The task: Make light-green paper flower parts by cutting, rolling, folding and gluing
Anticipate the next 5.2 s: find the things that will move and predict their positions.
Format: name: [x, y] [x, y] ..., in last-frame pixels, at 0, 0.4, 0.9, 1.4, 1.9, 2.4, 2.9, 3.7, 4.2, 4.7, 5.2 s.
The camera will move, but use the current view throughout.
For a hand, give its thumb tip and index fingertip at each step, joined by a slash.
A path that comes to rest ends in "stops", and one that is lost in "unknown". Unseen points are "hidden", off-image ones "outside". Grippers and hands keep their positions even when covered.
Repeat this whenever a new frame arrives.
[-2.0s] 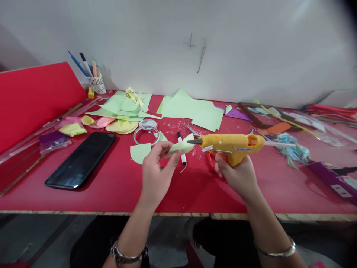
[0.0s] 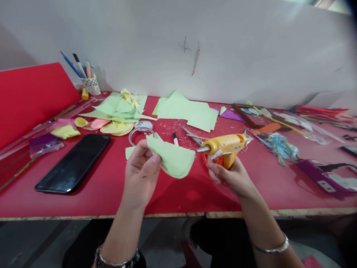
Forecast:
curled light-green paper semicircle: [174, 159] [175, 159] [174, 158] [173, 158] [173, 159] [173, 159] [171, 159] [172, 159] [171, 158] [174, 156] [176, 152]
left hand: [161, 154]/[153, 144] [163, 153]/[161, 148] [162, 152]/[159, 148] [161, 152]/[157, 147] [162, 152]/[158, 146] [162, 153]/[159, 146] [160, 153]/[156, 144] [161, 153]/[158, 145] [160, 151]/[157, 145] [164, 149]/[162, 145] [177, 153]/[172, 149]

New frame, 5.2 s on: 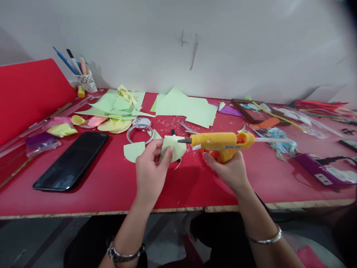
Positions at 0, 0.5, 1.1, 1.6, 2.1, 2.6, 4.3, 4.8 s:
yellow hot glue gun: [222, 142] [216, 141] [215, 140] [215, 140] [214, 139] [215, 140] [221, 139] [215, 138]
right hand: [202, 154]/[206, 154] [208, 155]/[209, 153] [207, 155]/[209, 155] [208, 155]/[208, 154] [207, 154]/[209, 150] [201, 153]/[206, 150] [203, 152]/[210, 147] [206, 153]/[209, 149]

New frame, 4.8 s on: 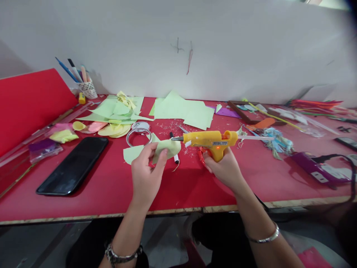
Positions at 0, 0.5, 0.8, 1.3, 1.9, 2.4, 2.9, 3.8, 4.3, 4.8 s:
curled light-green paper semicircle: [168, 148] [168, 148] [167, 147] [171, 149] [174, 152] [174, 153] [173, 153] [172, 153] [171, 152] [169, 150]
left hand: [167, 151]/[165, 148] [165, 151]/[163, 148] [163, 151]/[161, 149] [169, 152]/[168, 151] [167, 152]/[168, 162] [167, 152]/[168, 161] [167, 152]/[168, 160] [165, 152]/[163, 164] stops
right hand: [203, 154]/[206, 151] [205, 155]/[207, 152] [205, 153]/[208, 149] [197, 155]/[202, 153] [198, 155]/[200, 152] [200, 155]/[203, 153] [203, 156]/[206, 158] [204, 157]/[206, 159] [204, 158]/[206, 156] [204, 155]/[206, 151]

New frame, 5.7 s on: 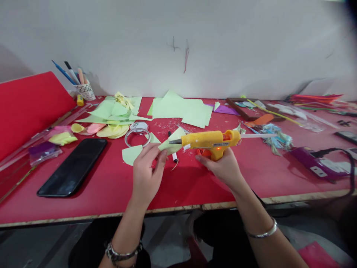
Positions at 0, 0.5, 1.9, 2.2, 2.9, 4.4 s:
yellow hot glue gun: [211, 141] [205, 141] [242, 128] [241, 128] hidden [247, 128]
curled light-green paper semicircle: [172, 143] [168, 142] [162, 142] [164, 143] [165, 143] [166, 145]
left hand: [166, 152]/[169, 159] [165, 151]/[169, 154] [157, 149]/[156, 158] [158, 149]/[157, 157] stops
right hand: [195, 156]/[202, 156] [196, 155]/[199, 156] [235, 135]/[237, 137] [234, 136]/[236, 136] unknown

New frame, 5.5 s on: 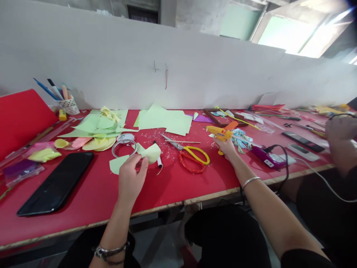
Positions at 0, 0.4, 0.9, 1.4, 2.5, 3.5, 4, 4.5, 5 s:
yellow hot glue gun: [225, 134] [228, 133] [228, 133] [232, 134] [218, 116] [198, 122] [208, 119] [205, 120] [209, 117]
curled light-green paper semicircle: [152, 153] [156, 154] [150, 150] [149, 152] [152, 147] [145, 139] stops
left hand: [146, 159]/[144, 166] [150, 161]/[149, 164] [143, 159]/[145, 156] [143, 159]/[145, 157] [146, 152]/[149, 154] [142, 142]/[144, 141] stops

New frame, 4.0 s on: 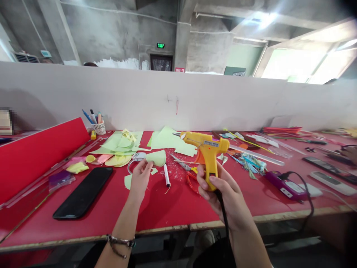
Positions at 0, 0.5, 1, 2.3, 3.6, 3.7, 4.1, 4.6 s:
yellow hot glue gun: [206, 146] [206, 146] [208, 144] [220, 155] [216, 185] [215, 184] [210, 175] [210, 171]
curled light-green paper semicircle: [157, 158] [160, 158] [159, 158] [165, 156] [165, 159] [164, 158] stops
left hand: [154, 161]/[155, 160] [156, 162]/[156, 160] [156, 162]/[156, 161] [156, 165]/[154, 174] [159, 168]/[162, 174] [159, 167]/[162, 172] [159, 166]/[162, 170] [159, 165]/[161, 168]
right hand: [207, 175]/[205, 168] [201, 174]/[202, 165] [204, 168]/[199, 166] [216, 175]/[212, 174] [191, 189]/[191, 183] [191, 188]/[191, 183] [189, 183]/[189, 182] [190, 179]/[192, 182]

